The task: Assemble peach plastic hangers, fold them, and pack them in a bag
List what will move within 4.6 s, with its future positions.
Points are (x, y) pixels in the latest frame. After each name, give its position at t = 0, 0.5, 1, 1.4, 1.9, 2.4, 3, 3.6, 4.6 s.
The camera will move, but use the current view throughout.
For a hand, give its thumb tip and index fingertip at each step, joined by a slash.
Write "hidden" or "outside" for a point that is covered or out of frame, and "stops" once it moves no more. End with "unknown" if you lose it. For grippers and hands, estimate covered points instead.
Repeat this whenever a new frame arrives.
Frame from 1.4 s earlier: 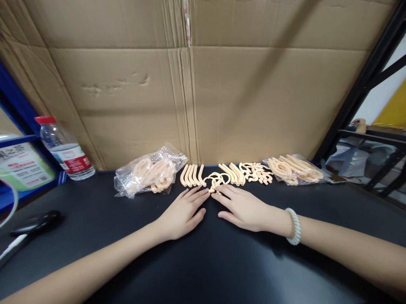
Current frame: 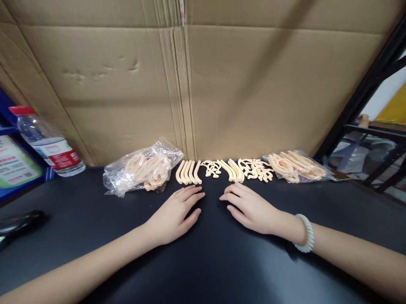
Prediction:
peach plastic hanger arm: (178, 172) (178, 172) (178, 172) (178, 172) (178, 172) (178, 172) (178, 172) (178, 172) (180, 194)
left hand: (199, 210)/(206, 196) (198, 210)/(206, 197) (198, 210)/(207, 196) (198, 210)/(205, 197) (198, 210)/(205, 197) (197, 210)/(205, 196) (198, 210)/(205, 196) (198, 210)/(206, 197) (192, 223)/(197, 220)
right hand: (229, 206)/(220, 202) (229, 206)/(219, 203) (229, 206)/(219, 203) (229, 206)/(220, 202) (229, 205)/(219, 202) (229, 206)/(220, 203) (229, 206)/(220, 203) (229, 206)/(220, 203) (225, 167)/(223, 173)

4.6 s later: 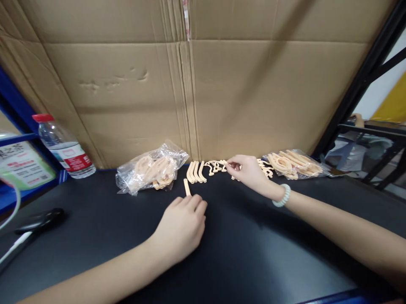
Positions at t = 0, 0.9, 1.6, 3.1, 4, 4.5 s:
peach plastic hanger arm: (188, 191) (201, 206) (206, 215) (200, 200) (204, 206) (205, 205)
peach plastic hanger hook: (225, 165) (227, 197) (226, 194) (232, 194) (232, 184) (234, 184)
left hand: (201, 215)/(205, 212) (218, 226)/(219, 228) (209, 223)/(217, 187) (218, 204)/(215, 204) (221, 210)/(218, 210) (222, 209)/(217, 212)
right hand: (229, 165)/(227, 170) (236, 197)/(236, 196) (236, 200)/(235, 203) (229, 209)/(230, 214) (228, 202)/(231, 206) (227, 204)/(233, 207)

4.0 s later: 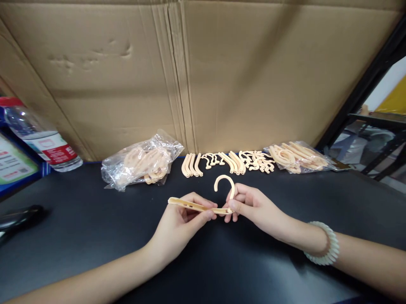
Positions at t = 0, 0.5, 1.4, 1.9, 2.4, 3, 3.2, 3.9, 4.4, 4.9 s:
peach plastic hanger arm: (197, 207) (198, 205) (195, 194) (195, 193) (194, 194) (193, 195) (193, 195) (191, 194) (189, 194) (189, 206)
peach plastic hanger hook: (230, 180) (232, 180) (219, 180) (219, 179) (219, 182) (214, 187) (215, 190) (214, 198) (222, 183) (207, 186)
peach plastic hanger arm: (240, 160) (240, 160) (240, 160) (249, 158) (220, 178) (237, 182) (234, 186) (236, 187) (239, 190) (231, 202)
left hand: (217, 211)/(213, 209) (218, 210)/(213, 212) (222, 209)/(211, 205) (221, 207)/(211, 204) (219, 208)/(210, 204) (221, 215)/(208, 206) (221, 217)/(207, 208) (221, 215)/(208, 207) (221, 213)/(206, 206) (177, 178)/(164, 162)
right hand: (225, 201)/(229, 205) (224, 204)/(230, 206) (246, 169)/(237, 167) (255, 158)/(248, 157) (234, 188)/(233, 183) (226, 201)/(224, 198) (224, 204)/(221, 201) (222, 212)/(220, 206) (219, 215)/(220, 213) (254, 165)/(253, 161)

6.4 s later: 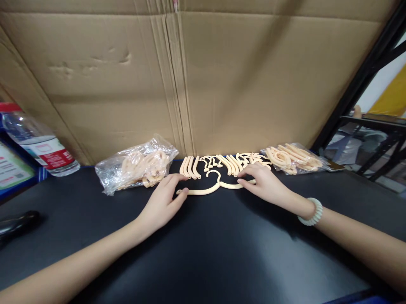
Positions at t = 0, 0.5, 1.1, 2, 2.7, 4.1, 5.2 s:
peach plastic hanger arm: (181, 168) (181, 168) (176, 169) (213, 192) (196, 196) (191, 202) (183, 197)
peach plastic hanger hook: hidden hidden (216, 161) (237, 180) (233, 184) (226, 187) (215, 180)
left hand: (187, 188)/(188, 181) (179, 180)/(185, 176) (173, 184)/(187, 181) (210, 215)/(220, 218) (212, 213)/(206, 199) (212, 214)/(203, 197) (216, 211)/(212, 206)
right hand: (239, 180)/(239, 181) (225, 165)/(223, 165) (219, 166)/(218, 169) (238, 181)/(236, 176) (225, 201)/(225, 195) (217, 210)/(219, 212) (241, 171)/(237, 174)

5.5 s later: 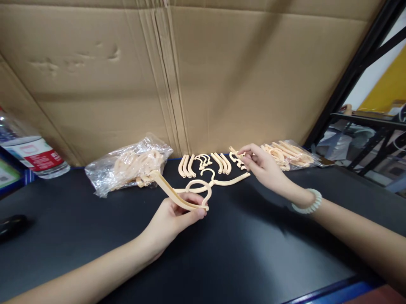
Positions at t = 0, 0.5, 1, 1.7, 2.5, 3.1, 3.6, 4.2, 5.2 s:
peach plastic hanger arm: (175, 198) (176, 200) (174, 204) (178, 204) (180, 199) (167, 197) (167, 203) (197, 199) (201, 195)
peach plastic hanger hook: (205, 183) (202, 190) (198, 199) (200, 202) (204, 188) (196, 181) (214, 203) (209, 184) (218, 171)
peach plastic hanger arm: (238, 155) (209, 170) (219, 186) (226, 195) (216, 187) (219, 209) (212, 220) (235, 200) (236, 187)
left hand: (208, 210)/(204, 207) (208, 214)/(203, 210) (209, 215)/(205, 212) (211, 221)/(208, 220) (211, 218)/(206, 214) (185, 189)/(181, 189) (184, 190)/(173, 194) (177, 186)/(162, 169) (186, 198)/(195, 190)
right hand: (242, 156)/(238, 157) (222, 190)/(221, 191) (214, 213)/(210, 204) (213, 217)/(211, 214) (209, 215)/(212, 213) (232, 176)/(235, 175) (219, 214)/(215, 212) (242, 183)/(248, 192) (236, 190)/(231, 185)

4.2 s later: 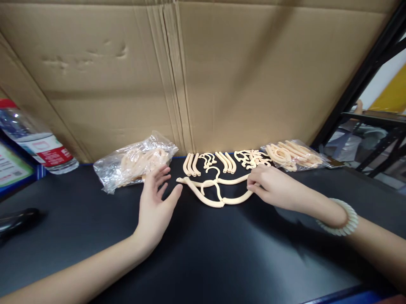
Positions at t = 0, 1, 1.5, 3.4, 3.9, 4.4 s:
peach plastic hanger arm: (198, 184) (198, 184) (205, 190) (198, 196) stops
peach plastic hanger hook: (214, 183) (224, 169) (222, 171) (217, 174) stops
peach plastic hanger arm: (241, 199) (242, 187) stops
left hand: (183, 184)/(169, 167) (191, 196)/(200, 189) (190, 195)/(201, 192) (188, 197)/(200, 193) (184, 179)/(191, 176) (176, 181)/(191, 174)
right hand: (248, 182)/(254, 192) (241, 189)/(236, 184) (242, 187)/(240, 189) unknown

